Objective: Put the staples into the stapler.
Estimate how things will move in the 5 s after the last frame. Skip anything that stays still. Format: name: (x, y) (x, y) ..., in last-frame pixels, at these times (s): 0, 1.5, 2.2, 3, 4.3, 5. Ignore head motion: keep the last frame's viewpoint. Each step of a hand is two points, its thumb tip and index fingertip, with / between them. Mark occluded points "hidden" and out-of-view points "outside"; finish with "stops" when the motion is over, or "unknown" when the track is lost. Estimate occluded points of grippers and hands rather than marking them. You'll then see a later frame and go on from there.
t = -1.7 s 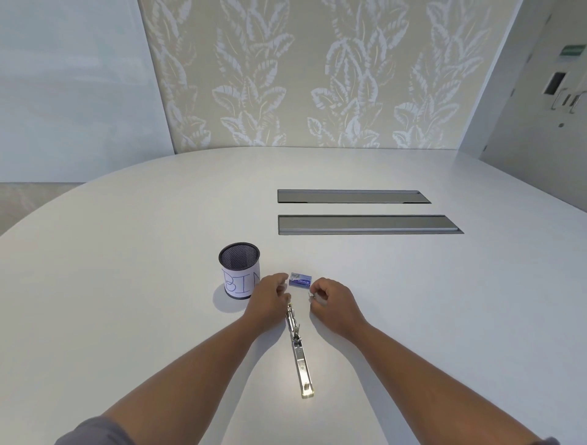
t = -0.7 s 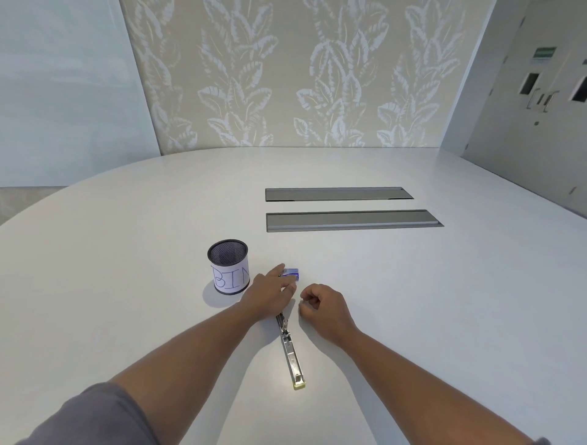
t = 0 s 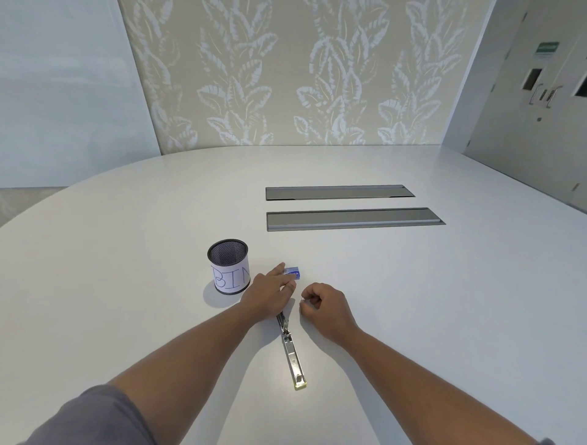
left hand: (292, 283)/(297, 277) (288, 282)/(288, 288) (274, 306)/(275, 300) (278, 317)/(280, 312) stops
right hand: (305, 304)/(303, 302) (295, 295)/(292, 289) (287, 329)/(288, 318) (287, 332)/(286, 329) stops

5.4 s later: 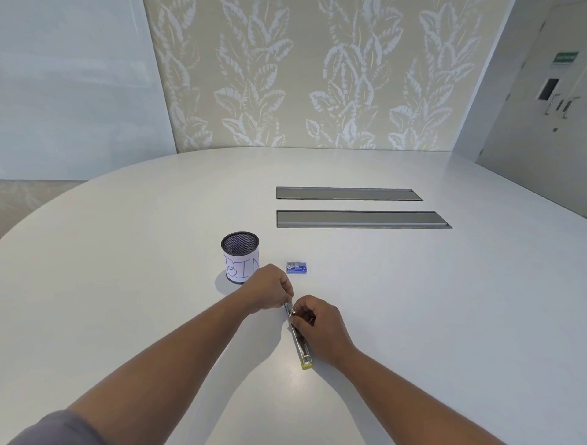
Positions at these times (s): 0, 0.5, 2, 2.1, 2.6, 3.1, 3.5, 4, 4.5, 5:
right hand: (295, 321)/(296, 317) (295, 320)/(296, 316) (294, 320)/(295, 317) (295, 321)/(295, 317) (294, 321)/(295, 316) (294, 311)/(290, 309) (292, 303)/(286, 306) (286, 307)/(287, 311) (282, 316)/(295, 279) (290, 351)/(292, 289)

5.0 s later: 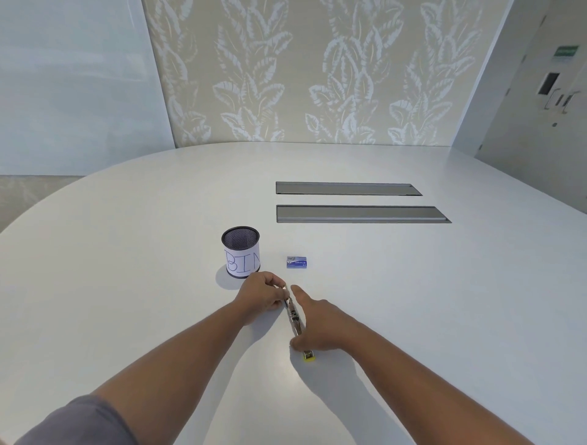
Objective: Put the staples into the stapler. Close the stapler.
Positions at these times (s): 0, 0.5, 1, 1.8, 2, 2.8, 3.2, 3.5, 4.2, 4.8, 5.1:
metal stapler with yellow tip: (296, 322) (288, 301) (289, 287) (297, 295) (296, 290) (292, 293) (293, 295) (293, 296) (292, 292) (292, 285) (294, 287)
left hand: (286, 297)/(282, 292) (284, 298)/(281, 292) (284, 294)/(283, 294) (295, 278)/(285, 291) (289, 290)/(291, 285) (284, 262)/(277, 282) (286, 265)/(274, 284) (285, 266)/(275, 284) (280, 266)/(275, 285) (284, 297)/(291, 272) (283, 297)/(288, 276)
right hand: (291, 344)/(293, 283) (295, 303)/(297, 284) (288, 296)/(293, 285) (300, 299)/(301, 300) (292, 302)/(303, 303) (282, 298)/(300, 298) (285, 298)/(303, 302) (285, 299)/(304, 303) (284, 298)/(297, 294) (297, 289)/(297, 279) (302, 292)/(301, 276)

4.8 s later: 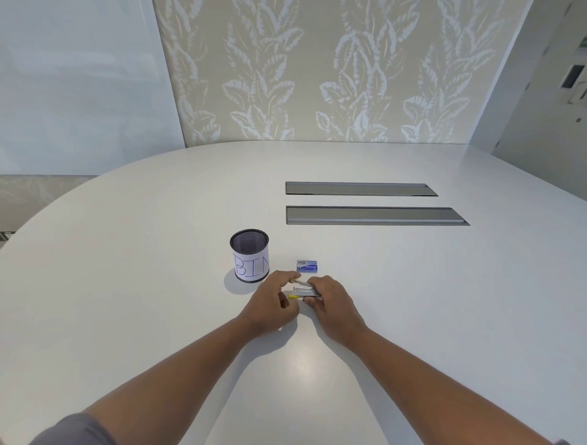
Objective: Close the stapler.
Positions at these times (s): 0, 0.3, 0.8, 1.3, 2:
left hand: (294, 303)/(301, 278) (293, 304)/(298, 281) (296, 304)/(300, 282) (291, 307)/(295, 284) (289, 312)/(292, 291)
right hand: (308, 296)/(307, 285) (313, 298)/(312, 282) (317, 299)/(312, 286) (320, 297)/(311, 292) (322, 304)/(313, 303)

